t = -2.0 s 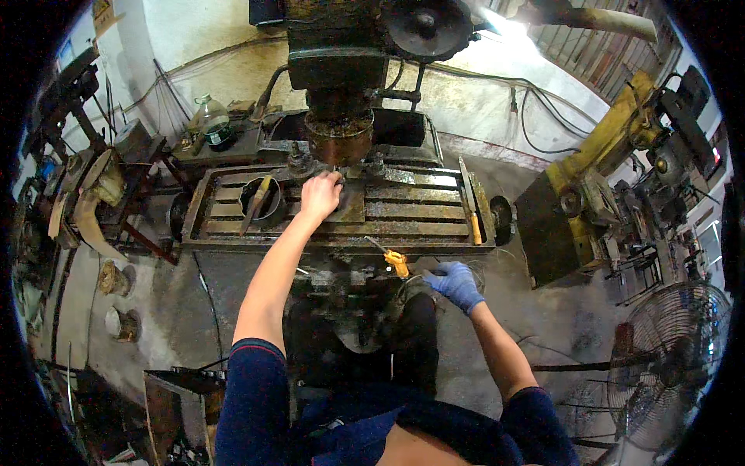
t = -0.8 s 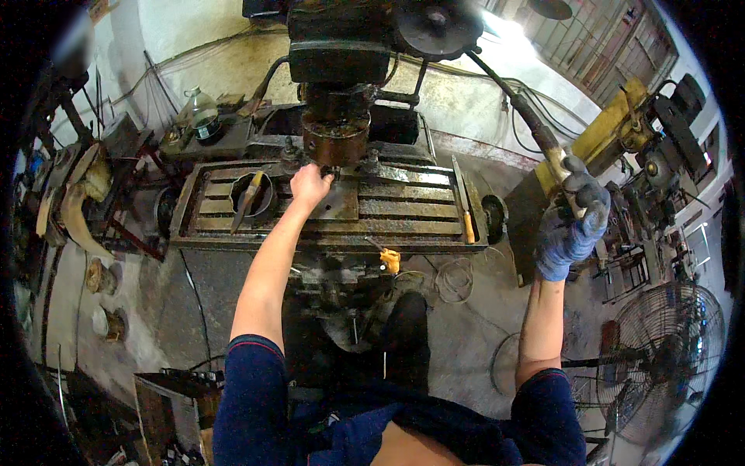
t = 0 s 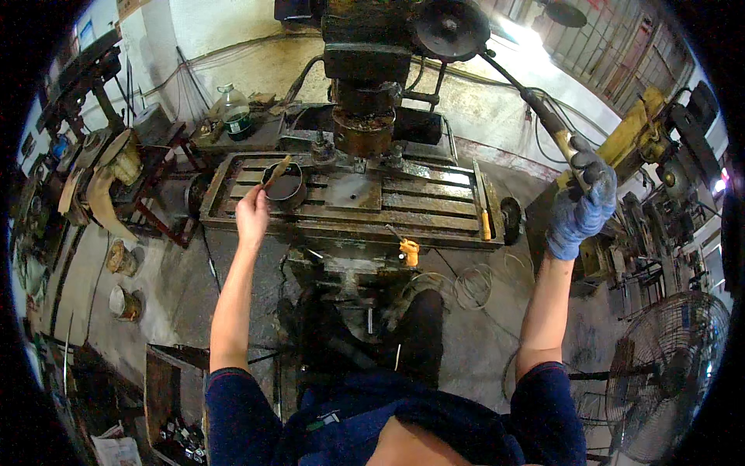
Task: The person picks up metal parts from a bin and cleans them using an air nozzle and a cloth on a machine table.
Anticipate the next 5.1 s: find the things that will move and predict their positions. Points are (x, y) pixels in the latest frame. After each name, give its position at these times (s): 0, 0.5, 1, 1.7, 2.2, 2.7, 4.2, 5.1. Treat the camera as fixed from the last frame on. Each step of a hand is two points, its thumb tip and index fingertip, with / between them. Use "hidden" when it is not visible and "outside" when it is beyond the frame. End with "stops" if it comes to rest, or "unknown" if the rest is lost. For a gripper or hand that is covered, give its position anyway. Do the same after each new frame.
yellow air blow gun: (409, 249) (409, 249) (409, 249) (409, 249) (409, 249) (409, 249) (409, 249) (386, 200)
long machine feed lever: (549, 122) (548, 132) (534, 133) (514, 145) (511, 119) (521, 92) (581, 38) (581, 38)
wooden-handled oil brush: (274, 177) (342, 172) (344, 176) (341, 184) (333, 182) (327, 178) (277, 180) (280, 181)
left hand: (270, 192)/(270, 183) (338, 174)/(336, 169) (334, 184)/(335, 180) (322, 193)/(323, 188) (314, 192)/(317, 187) (314, 192)/(314, 184) (279, 198)/(270, 189) (264, 271)/(262, 256)
right hand: (598, 176)/(585, 166) (598, 185)/(577, 180) (582, 200)/(559, 184) (548, 196)/(536, 196) (550, 169)/(548, 167) (570, 131)/(579, 118) (413, 271)/(416, 266) (385, 219)/(405, 218)

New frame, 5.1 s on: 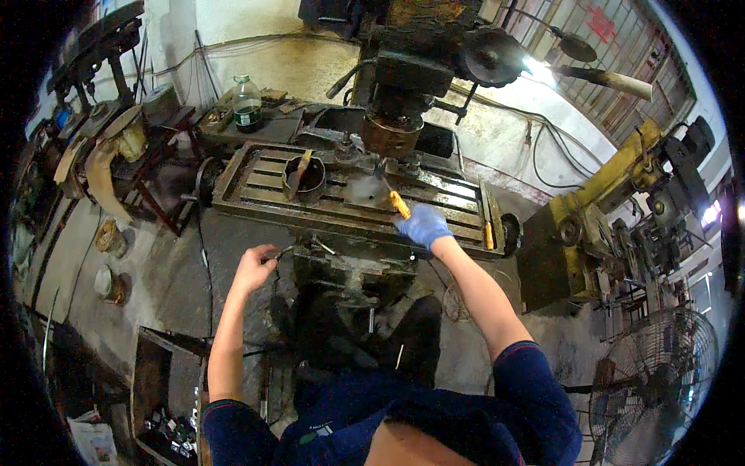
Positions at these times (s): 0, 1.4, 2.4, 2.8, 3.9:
yellow air blow gun: (398, 204) (364, 309) (369, 312) (316, 314) (413, 253)
small metal part: hidden (183, 359) (172, 363) (244, 293) (365, 188)
left hand: (272, 262)/(271, 247) (192, 361)/(182, 354) (167, 361)/(168, 360) (236, 292)/(238, 292) (367, 195)/(367, 186)
right hand: (398, 221)/(415, 222) (375, 333)/(381, 322) (376, 336)/(377, 317) (333, 334)/(357, 322) (422, 264)/(427, 262)

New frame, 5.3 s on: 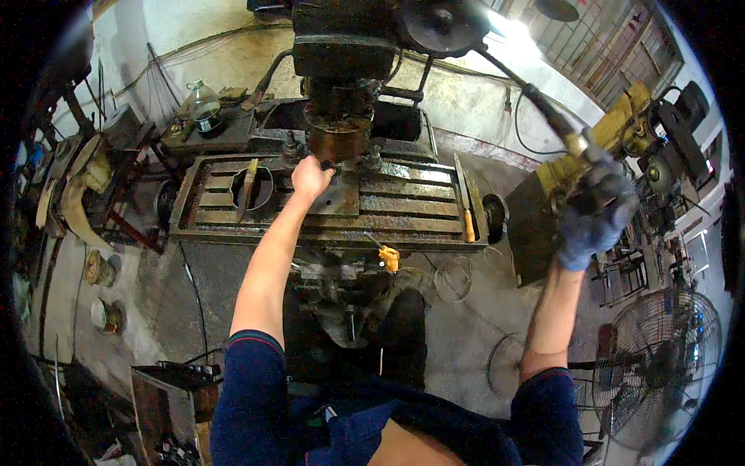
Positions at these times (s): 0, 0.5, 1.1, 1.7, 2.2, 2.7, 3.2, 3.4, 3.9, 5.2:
yellow air blow gun: (388, 256) (388, 256) (388, 256) (388, 256) (388, 256) (388, 256) (388, 256) (388, 256) (397, 247) (377, 280)
long machine feed lever: (555, 120) (551, 139) (537, 148) (528, 159) (549, 156) (566, 137) (583, 57) (603, 46) stops
small metal part: hidden hidden hidden hidden hidden hidden (136, 345) (178, 309) (202, 304) (307, 271)
left hand: (332, 172)/(316, 172) (328, 173)/(318, 168) (164, 329)/(160, 317) (181, 396)/(176, 394) (186, 403)/(180, 396) (182, 411)/(174, 407) (123, 343)/(127, 333) (166, 306)/(170, 298) (193, 303)/(194, 300) (304, 263)/(306, 265)
right hand: (632, 200)/(605, 192) (602, 207)/(574, 206) (578, 216)/(549, 202) (556, 218)/(535, 214) (580, 211)/(555, 202) (618, 184)/(592, 172) (629, 120)/(631, 104) (429, 261)/(430, 257) (389, 261)/(399, 247) (388, 304)/(405, 295)

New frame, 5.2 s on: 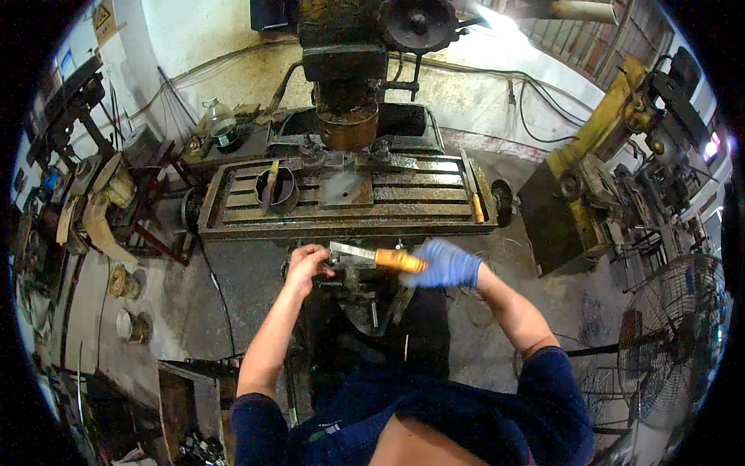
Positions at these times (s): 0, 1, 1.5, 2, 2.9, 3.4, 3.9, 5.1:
yellow air blow gun: (393, 259) (405, 240) stops
long machine feed lever: (553, 10) (553, 10) (548, 8) (520, 88) (518, 98) (515, 102) (505, 106) (511, 102)
wooden-handled oil brush: (269, 186) (269, 186) (269, 186) (269, 186) (266, 183) (331, 168) (324, 178) (270, 186)
small metal part: (329, 259) (351, 165) (350, 162) (347, 164) hidden hidden hidden hidden
left hand: (327, 251)/(328, 253) (351, 174)/(348, 167) (354, 168)/(341, 162) (349, 168)/(334, 172) (263, 202)/(258, 190) (323, 172)/(322, 165) (307, 188)/(312, 182) (176, 383)/(176, 385)
right hand: (405, 279)/(421, 272) (450, 252)/(455, 246) (634, 31)/(619, 5) (596, 141)/(569, 128) (586, 156)/(557, 143) (580, 159)/(555, 151) (569, 171)/(539, 171) (574, 167)/(546, 157)

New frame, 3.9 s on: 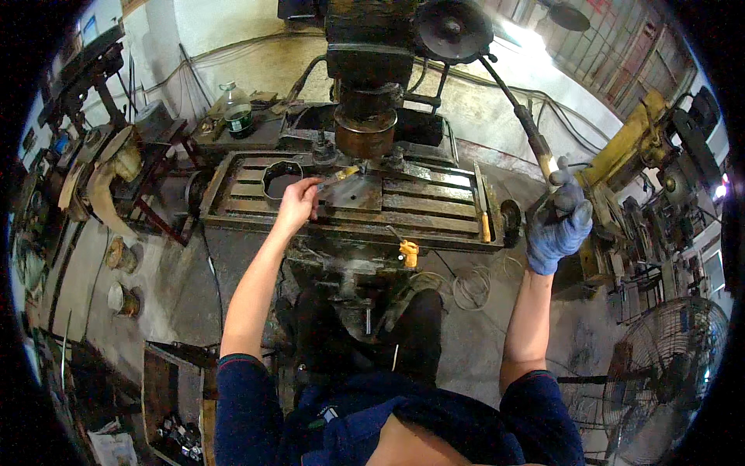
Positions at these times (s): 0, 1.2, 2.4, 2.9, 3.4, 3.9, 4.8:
yellow air blow gun: (409, 250) (409, 250) (409, 250) (409, 247) (402, 229) (373, 234) (396, 233)
long machine feed lever: (531, 130) (536, 127) hidden (583, 45) stops
wooden-handled oil brush: (333, 178) (277, 180) stops
small metal part: hidden hidden hidden (179, 294) (238, 267) (261, 303) (313, 264)
left hand: (314, 187)/(320, 181) (161, 366)/(161, 368) (175, 384)/(173, 388) (167, 291)/(169, 286) (225, 266)/(228, 268) (248, 295)/(257, 295) (308, 249)/(310, 256)
right hand: (585, 205)/(555, 201) (591, 202)/(564, 187) (493, 233)/(493, 231) (398, 261)/(405, 259) (404, 250)/(426, 242) (382, 257)/(403, 254) (392, 262)/(414, 263)

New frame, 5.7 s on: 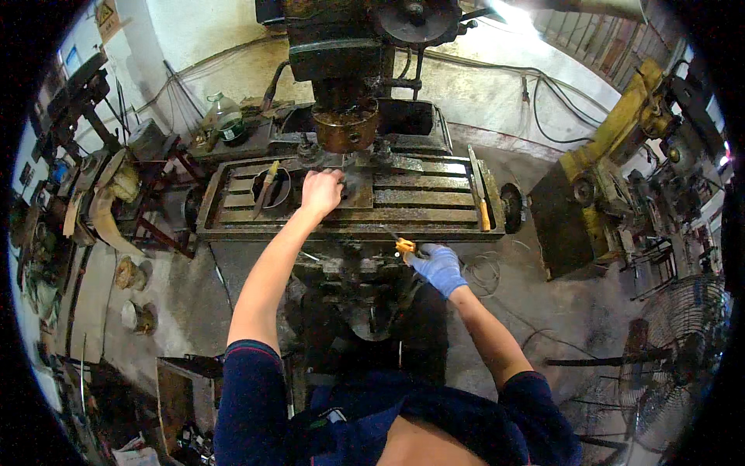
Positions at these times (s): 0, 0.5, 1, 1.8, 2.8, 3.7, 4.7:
long machine feed lever: (565, 3) (565, 3) outside (533, 104) (530, 105) (516, 112) (522, 115)
wooden-handled oil brush: (265, 189) (265, 189) (265, 189) (265, 189) (300, 181) (331, 174) (340, 179)
small metal part: (342, 184) (348, 163) (350, 161) (351, 163) hidden hidden hidden
left hand: (341, 186)/(340, 179) (346, 174)/(346, 167) (351, 168)/(339, 163) (350, 168)/(338, 171) (282, 194)/(284, 189) (318, 184)/(319, 178) (322, 191)/(325, 185)
right hand: (410, 257)/(421, 252) (482, 223)/(487, 219) unknown

